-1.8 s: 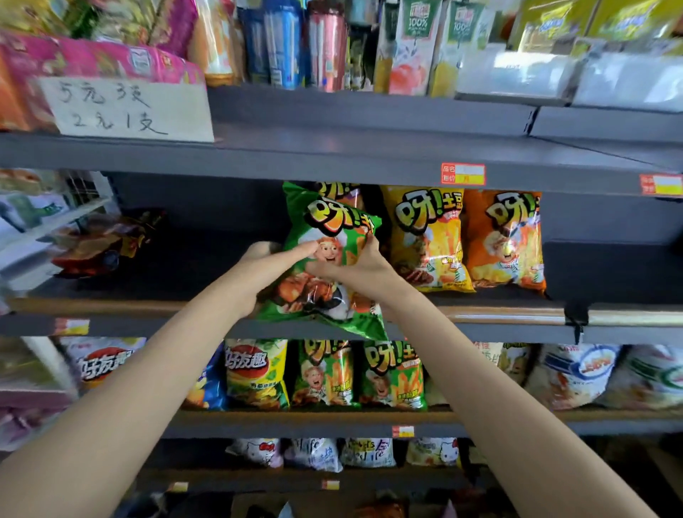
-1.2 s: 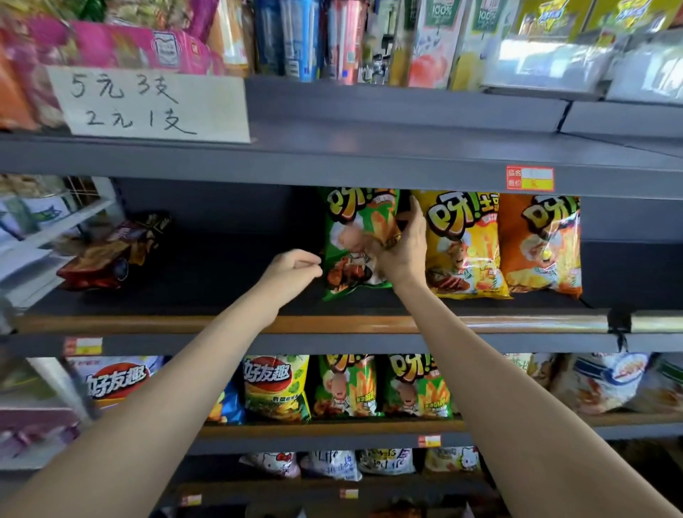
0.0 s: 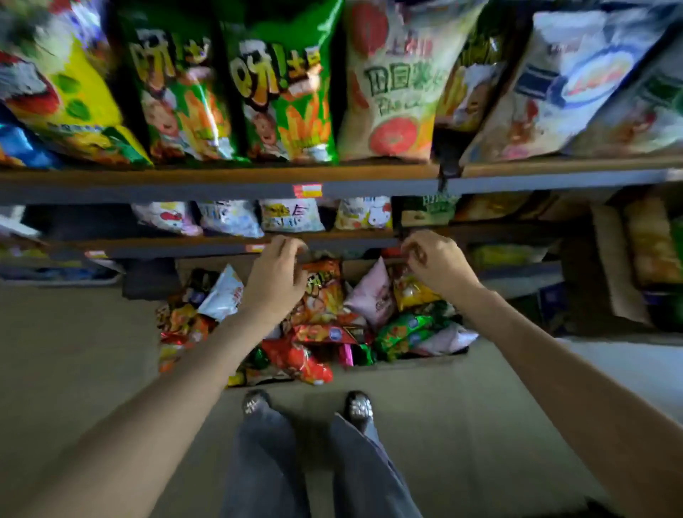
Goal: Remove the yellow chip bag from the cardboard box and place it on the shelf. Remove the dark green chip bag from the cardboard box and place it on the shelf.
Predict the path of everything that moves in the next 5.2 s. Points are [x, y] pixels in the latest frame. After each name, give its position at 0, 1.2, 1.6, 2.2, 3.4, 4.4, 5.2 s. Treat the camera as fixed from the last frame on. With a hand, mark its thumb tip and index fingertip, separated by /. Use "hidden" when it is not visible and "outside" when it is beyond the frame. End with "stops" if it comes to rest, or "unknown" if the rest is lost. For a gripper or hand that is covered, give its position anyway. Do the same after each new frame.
yellow chip bag: [414, 290] [456, 293] hidden outside outside stops
long dark green chip pack: [411, 324] [411, 324] [411, 324] hidden hidden [414, 323] [427, 295]
left hand: [299, 265]/[303, 249] [413, 249]/[399, 257] unknown
right hand: [413, 254]/[407, 248] [506, 265]/[516, 278] unknown

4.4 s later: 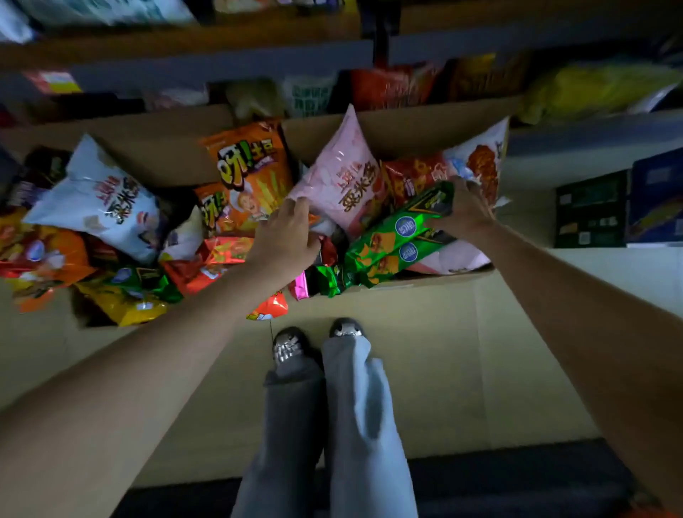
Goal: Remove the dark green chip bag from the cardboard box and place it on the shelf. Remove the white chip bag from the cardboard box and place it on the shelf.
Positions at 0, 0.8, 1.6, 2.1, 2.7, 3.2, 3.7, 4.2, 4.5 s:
long dark green chip pack: [403, 226] [384, 144] hidden hidden hidden hidden hidden hidden hidden
left hand: [311, 233]/[306, 205] [335, 210]/[306, 38] unknown
right hand: [423, 223]/[450, 173] [351, 99]/[351, 43] unknown

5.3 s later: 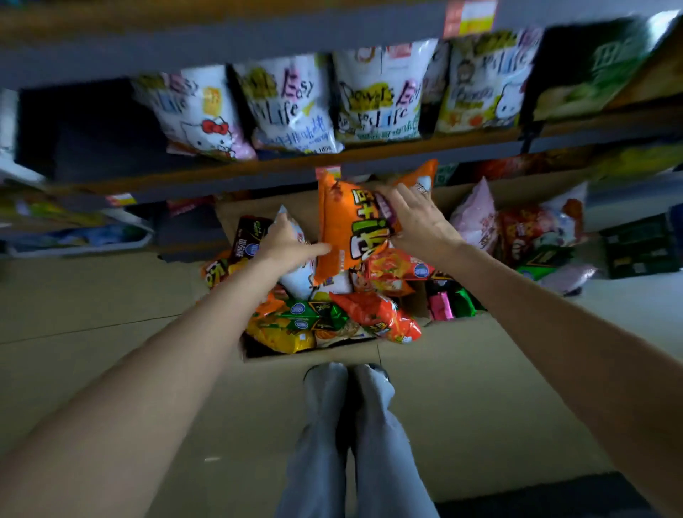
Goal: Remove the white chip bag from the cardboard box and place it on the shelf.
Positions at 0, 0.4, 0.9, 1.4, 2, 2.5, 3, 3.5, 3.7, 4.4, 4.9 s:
pink corn snack bag: [476, 217] [476, 217] [476, 217] [476, 217] [476, 217] [476, 217] [476, 217] [476, 217] [476, 217] [541, 197] hidden

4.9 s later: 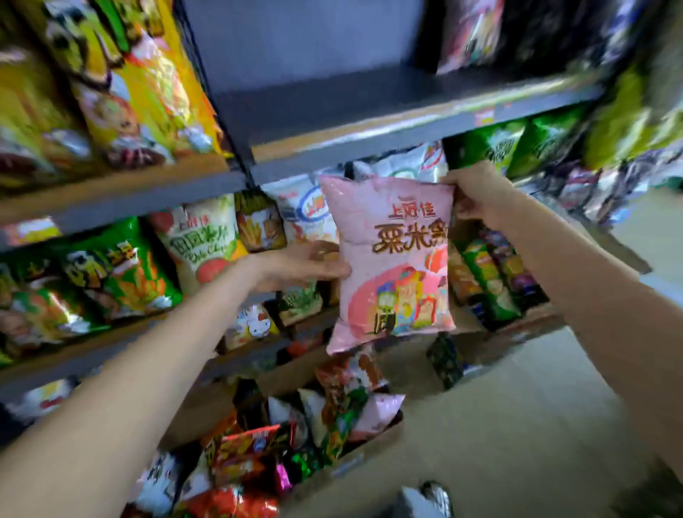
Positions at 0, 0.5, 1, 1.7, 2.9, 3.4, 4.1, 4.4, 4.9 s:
pink corn snack bag: [393, 262] [514, 115] [545, 39] [523, 11] hidden hidden hidden [517, 14] [517, 14]
white and red cartoon chip bag: [350, 374] [350, 374] [350, 374] [350, 374] [350, 374] [352, 363] [354, 299] [341, 219] [357, 110]
left hand: [359, 270]/[353, 256] [540, 128]/[477, 129] [593, 31]/[495, 53] [497, 44]/[490, 31] [319, 343]/[307, 333] [323, 382]/[317, 373] [370, 323]/[326, 285] [370, 216]/[323, 188] [353, 69]/[324, 74]
right hand: [440, 183]/[451, 186] [569, 54]/[555, 70] [543, 19]/[577, 8] [515, 5]/outside [380, 300]/[374, 299] [367, 344]/[365, 343] [350, 261]/[346, 260] [362, 96]/[347, 74] [402, 90]/[375, 96]

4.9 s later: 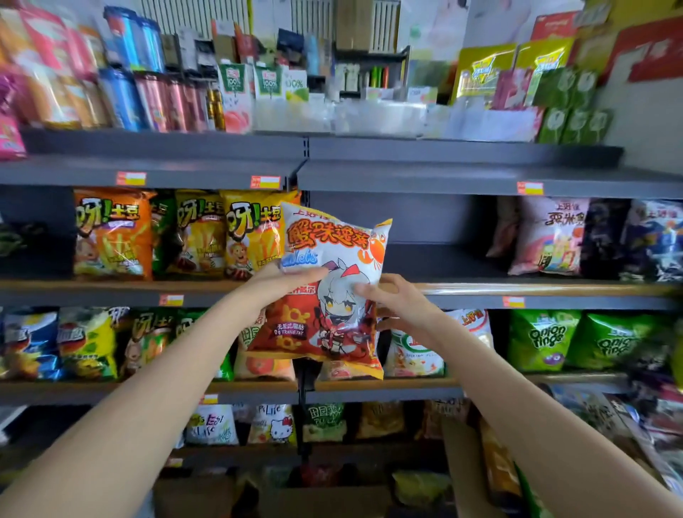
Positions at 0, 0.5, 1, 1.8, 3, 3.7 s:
white and red cartoon chip bag: [323, 290] [405, 281] [501, 232] [477, 223] hidden hidden
left hand: [331, 270]/[321, 268] [376, 262]/[359, 273] [480, 246]/[459, 240] [460, 247]/[453, 221] outside/[281, 510] outside
right hand: [350, 286]/[365, 280] [409, 265]/[432, 277] [501, 219]/[506, 225] [484, 233]/[489, 231] outside outside

